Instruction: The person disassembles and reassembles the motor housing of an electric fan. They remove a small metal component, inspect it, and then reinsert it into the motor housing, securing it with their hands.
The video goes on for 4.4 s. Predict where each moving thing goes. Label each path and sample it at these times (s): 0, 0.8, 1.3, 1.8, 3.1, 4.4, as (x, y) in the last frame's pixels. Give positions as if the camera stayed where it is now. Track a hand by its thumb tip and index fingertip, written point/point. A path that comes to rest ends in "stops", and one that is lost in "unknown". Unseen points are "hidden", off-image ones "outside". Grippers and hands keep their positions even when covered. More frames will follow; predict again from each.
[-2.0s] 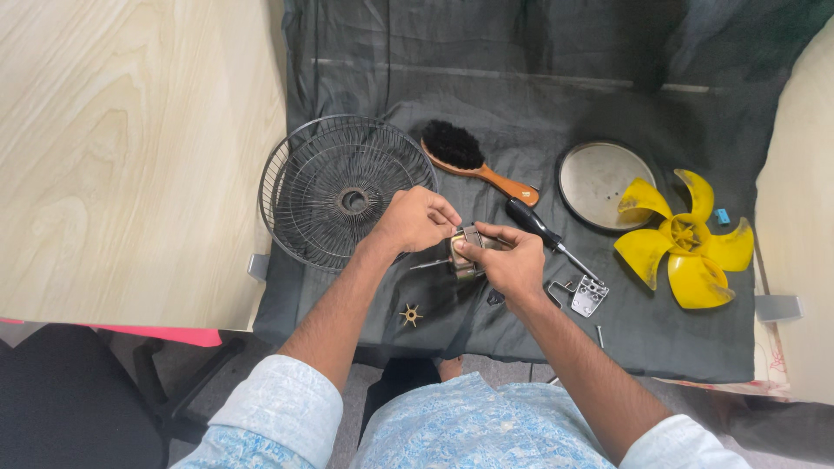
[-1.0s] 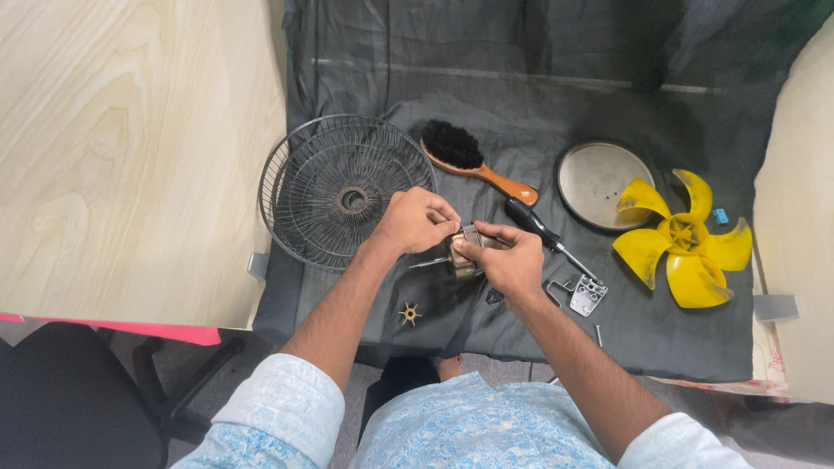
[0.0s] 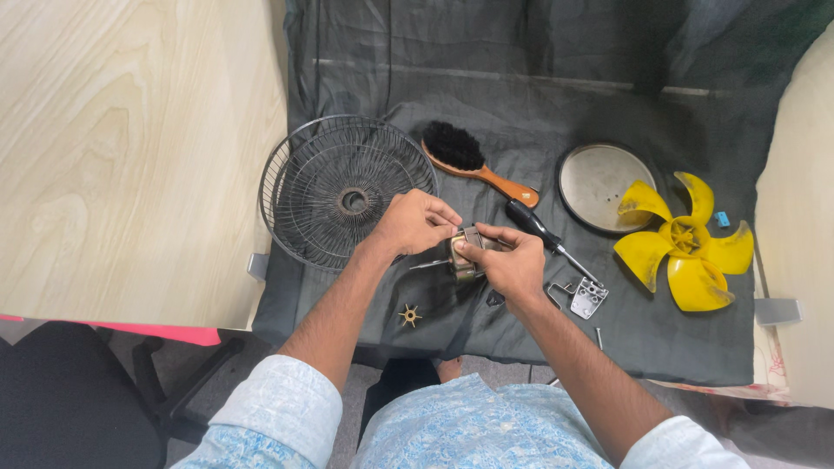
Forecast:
metal fan motor: (468, 253) (469, 252) (467, 251) (467, 248) (478, 233) (481, 236)
left hand: (452, 232)/(457, 222) (455, 227)/(456, 215) (450, 229)/(452, 216) (455, 225)/(450, 217) (459, 212)/(459, 202) (462, 229)/(466, 216)

